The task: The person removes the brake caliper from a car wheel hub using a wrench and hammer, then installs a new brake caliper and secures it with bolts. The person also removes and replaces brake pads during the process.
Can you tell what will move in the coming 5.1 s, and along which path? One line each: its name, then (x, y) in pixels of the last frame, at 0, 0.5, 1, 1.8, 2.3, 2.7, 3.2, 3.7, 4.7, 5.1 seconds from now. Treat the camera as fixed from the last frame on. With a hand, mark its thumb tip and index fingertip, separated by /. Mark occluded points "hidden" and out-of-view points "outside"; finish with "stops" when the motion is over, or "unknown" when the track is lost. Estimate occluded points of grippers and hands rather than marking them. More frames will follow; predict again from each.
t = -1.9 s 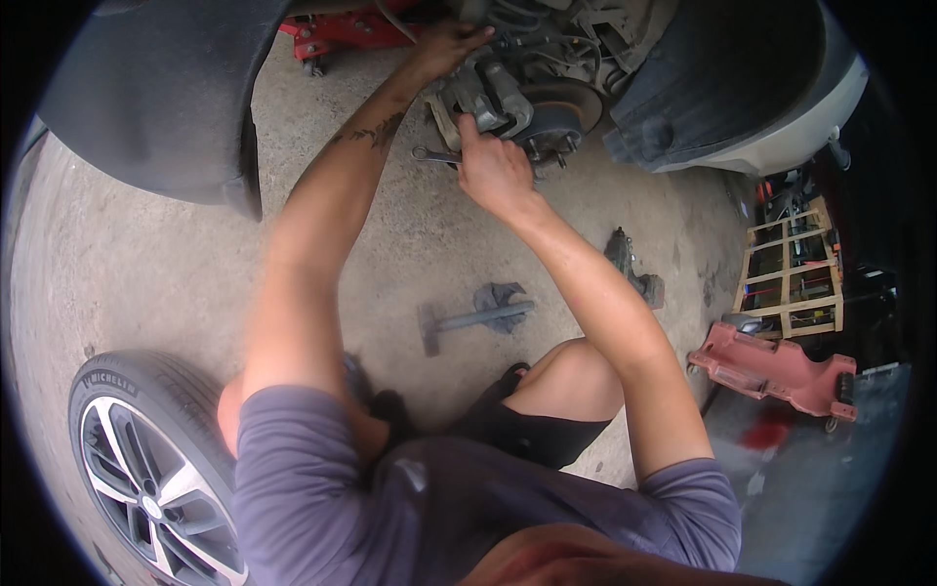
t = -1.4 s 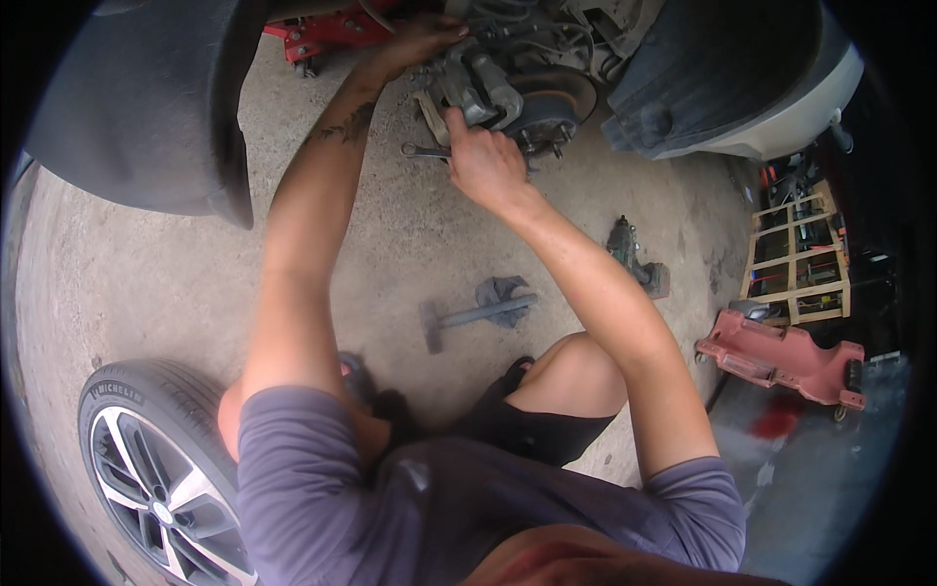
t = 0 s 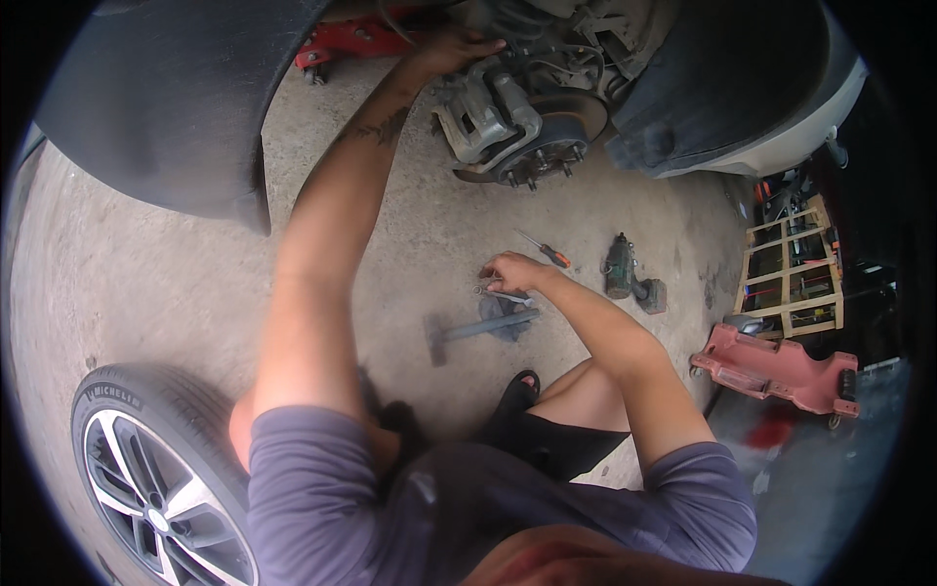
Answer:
grey metal brake caliper: (476, 111) (476, 111) (476, 111) (476, 111) (476, 111) (476, 111) (476, 111) (476, 111) (495, 113) (477, 110)
left hand: (501, 50)/(493, 52) (429, 31)/(432, 31) (439, 103)/(421, 115) (436, 109)/(424, 113) (415, 119)/(430, 111) (413, 120)/(431, 115) (410, 119)/(427, 109) (420, 93)/(435, 92) (402, 91)/(438, 94) (414, 91)/(445, 88)
right hand: (488, 287)/(486, 277) (468, 54)/(496, 38) (467, 51)/(483, 36) (466, 53)/(487, 44) (468, 44)/(490, 57) (479, 48)/(498, 56) (463, 54)/(480, 63) (459, 45)/(466, 27) (581, 236)/(591, 226) (471, 58)/(503, 64)

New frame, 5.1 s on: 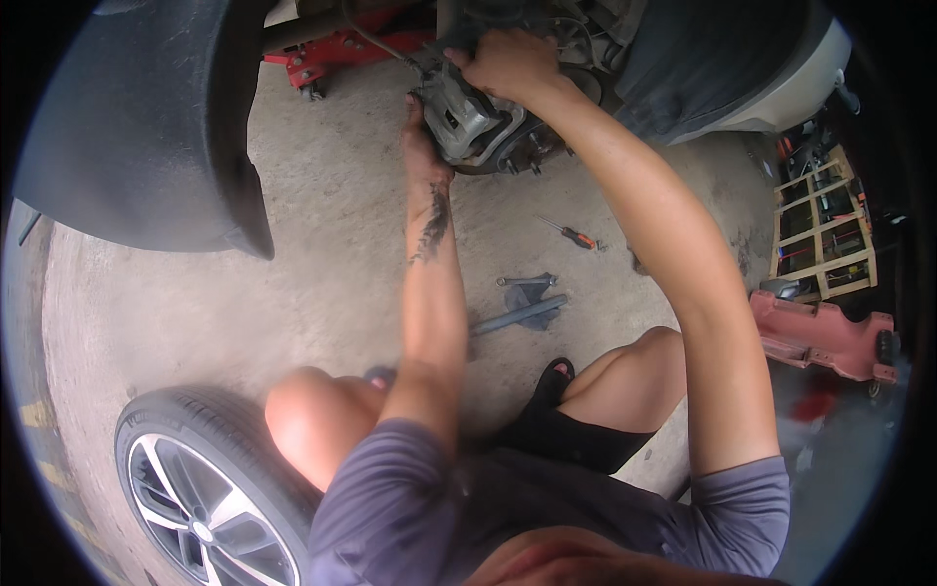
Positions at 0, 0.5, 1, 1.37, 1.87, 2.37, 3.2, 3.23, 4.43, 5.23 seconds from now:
grey metal brake caliper: (457, 108) (454, 112) (455, 115) (453, 109) (451, 111) (449, 110) (418, 90) (410, 85) (418, 116) (426, 90)
left hand: (408, 95)/(441, 87) (415, 99)/(447, 106) (417, 95)/(440, 103) (411, 92)/(435, 100) (408, 93)/(431, 100) (407, 94)/(431, 99) (363, 79)/(387, 74) (361, 80)/(386, 73) (379, 86)/(383, 87) (442, 120)/(437, 113)
right hand: (457, 53)/(493, 54) (455, 55)/(491, 57) (456, 48)/(488, 48) (457, 47)/(494, 53) (456, 50)/(494, 56) (461, 53)/(491, 51) (451, 53)/(476, 56) (452, 51)/(475, 54) (462, 52)/(473, 49) (565, 254)/(572, 244)

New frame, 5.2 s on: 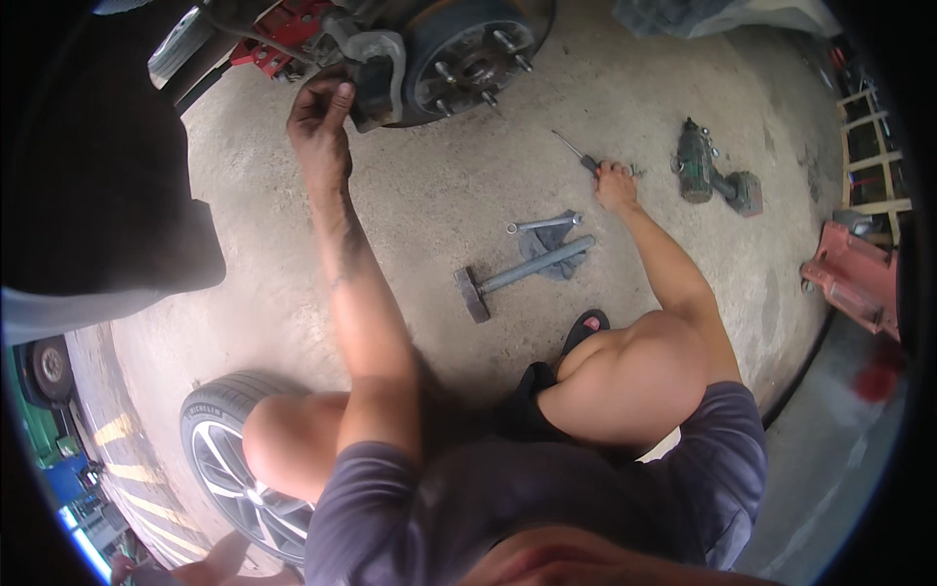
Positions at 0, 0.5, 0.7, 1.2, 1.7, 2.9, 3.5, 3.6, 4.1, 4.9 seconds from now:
orange and black screwdriver: (586, 160) (478, 111) (452, 139) (403, 143) (439, 128) (447, 148) (436, 165) (423, 166) (440, 156) (512, 136)
left hand: (347, 84)/(343, 77) (363, 80)/(358, 82) (365, 79)/(359, 81) (366, 79)/(353, 83) (360, 77)/(353, 81) (345, 99)/(352, 97) (369, 86)/(362, 79) (369, 85)/(363, 78) (355, 76)/(351, 69) (299, 143)/(289, 140)
right hand: (598, 181)/(604, 168) (496, 142)/(499, 150) (457, 169)/(459, 182) (372, 202)/(397, 181) (441, 169)/(450, 139) (446, 191)/(455, 169) (421, 217)/(441, 189) (405, 222)/(429, 199) (430, 197)/(442, 180) (549, 170)/(550, 142)

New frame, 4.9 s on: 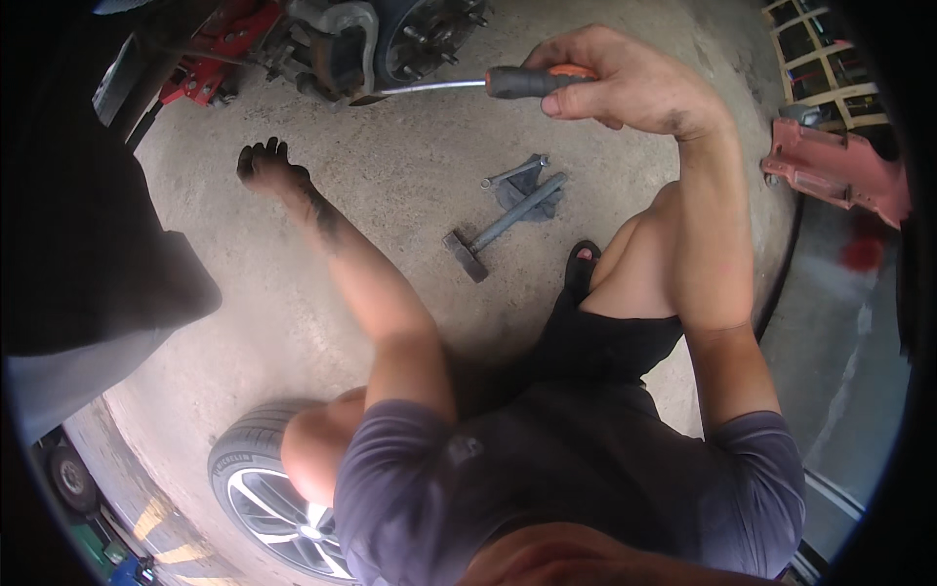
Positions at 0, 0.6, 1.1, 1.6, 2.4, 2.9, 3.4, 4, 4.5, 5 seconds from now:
orange and black screwdriver: (495, 82) (707, 95) outside (444, 16) (254, 42) (294, 9) (302, 4) (248, 31) (246, 62) (236, 72)
worn brake pad: hidden hidden hidden (380, 42) (379, 45) (377, 44) (382, 42) (370, 42) (363, 52) (361, 73)
left hand: (258, 147)/(246, 146) (571, 102)/(550, 85) (312, 147)/(307, 149) (405, 49)/(343, 53) (410, 45)/(357, 56) (416, 40)/(353, 56) (422, 37)/(357, 51) (379, 40)/(357, 45) (389, 50)/(324, 62) (400, 52)/(307, 75)
right hand: (546, 102)/(536, 80) (713, 64)/(705, 66) (653, 3)/outside (491, 54)/(490, 6) (180, 35)/outside (199, 20)/outside (213, 15)/outside unknown

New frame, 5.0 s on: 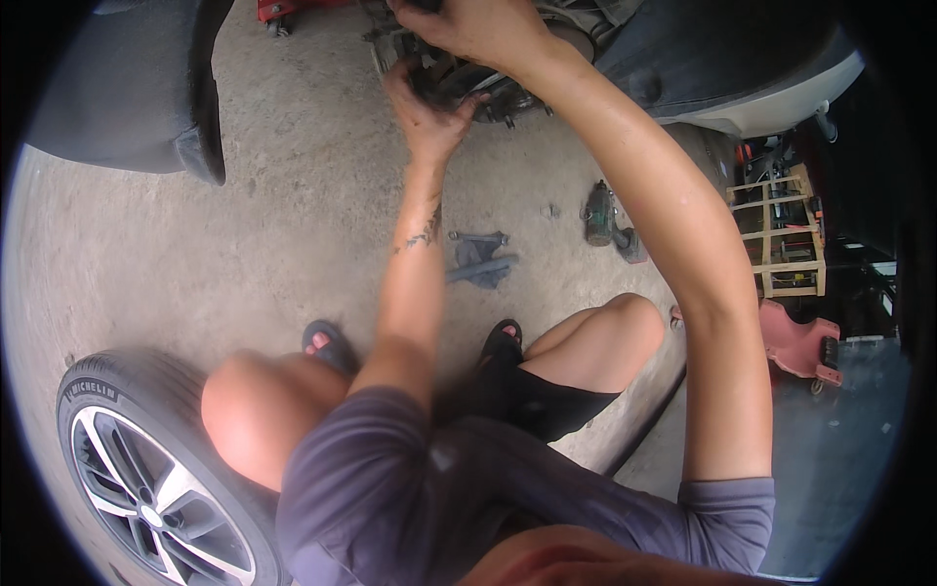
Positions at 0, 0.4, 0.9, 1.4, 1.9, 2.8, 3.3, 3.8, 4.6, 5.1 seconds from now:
orange and black screwdriver: (423, 12) (438, 39) (658, 98) outside outside outside (526, 19) (593, 202) (626, 216) (662, 191)
worn brake pad: (451, 88) (466, 104) (418, 78) (434, 35) (414, 36) hidden hidden (368, 45) (568, 138) (586, 150)
worn brake pad: hidden hidden (455, 45) (455, 45) (455, 45) (445, 42) (447, 31) (411, 60) (621, 157) (628, 150)
left hand: (485, 93)/(416, 58) (475, 95)/(421, 60) (441, 67)/(436, 62) (467, 43)/(450, 17) (439, 27)/(438, 19) (456, 37)/(449, 17) (461, 35)/(456, 18) (397, 50)/(414, 32) (565, 113)/(583, 123) (575, 113)/(601, 130)
right hand: (408, 3)/outside outside (699, 60)/(716, 66) outside outside (414, 5)/outside (541, 21)/outside (588, 154)/(589, 153) (646, 169)/(630, 159) (639, 166)/(652, 154)

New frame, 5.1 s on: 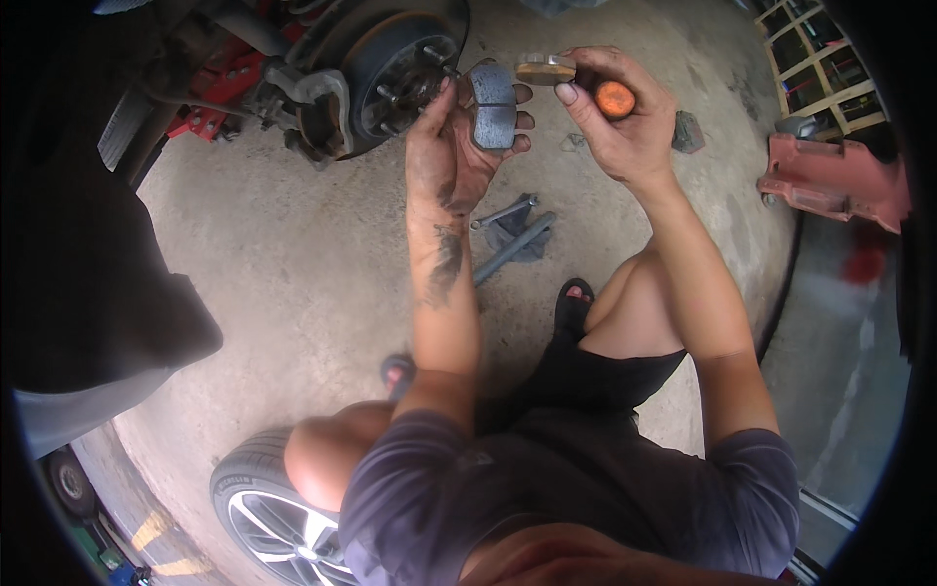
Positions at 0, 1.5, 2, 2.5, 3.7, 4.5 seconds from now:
orange and black screwdriver: (613, 101) (588, 74) (579, 155) (565, 133) (599, 123) (618, 115)
worn brake pad: (492, 105) (489, 108) (482, 80) (488, 106) (498, 108) (455, 190)
worn brake pad: (545, 70) (508, 106) (497, 79) (502, 102) (509, 108) (453, 186)
left hand: (443, 79)/(499, 67) (496, 109)/(487, 70) (510, 102)/(449, 52) (522, 138)/(479, 70) (512, 98)/(496, 81) (296, 143)/(313, 124)
right hand: (561, 86)/(567, 60) (537, 84)/(528, 50) (517, 136)/(520, 87) (510, 150)/(513, 87) (548, 95)/(558, 52) (570, 65)/(578, 33)

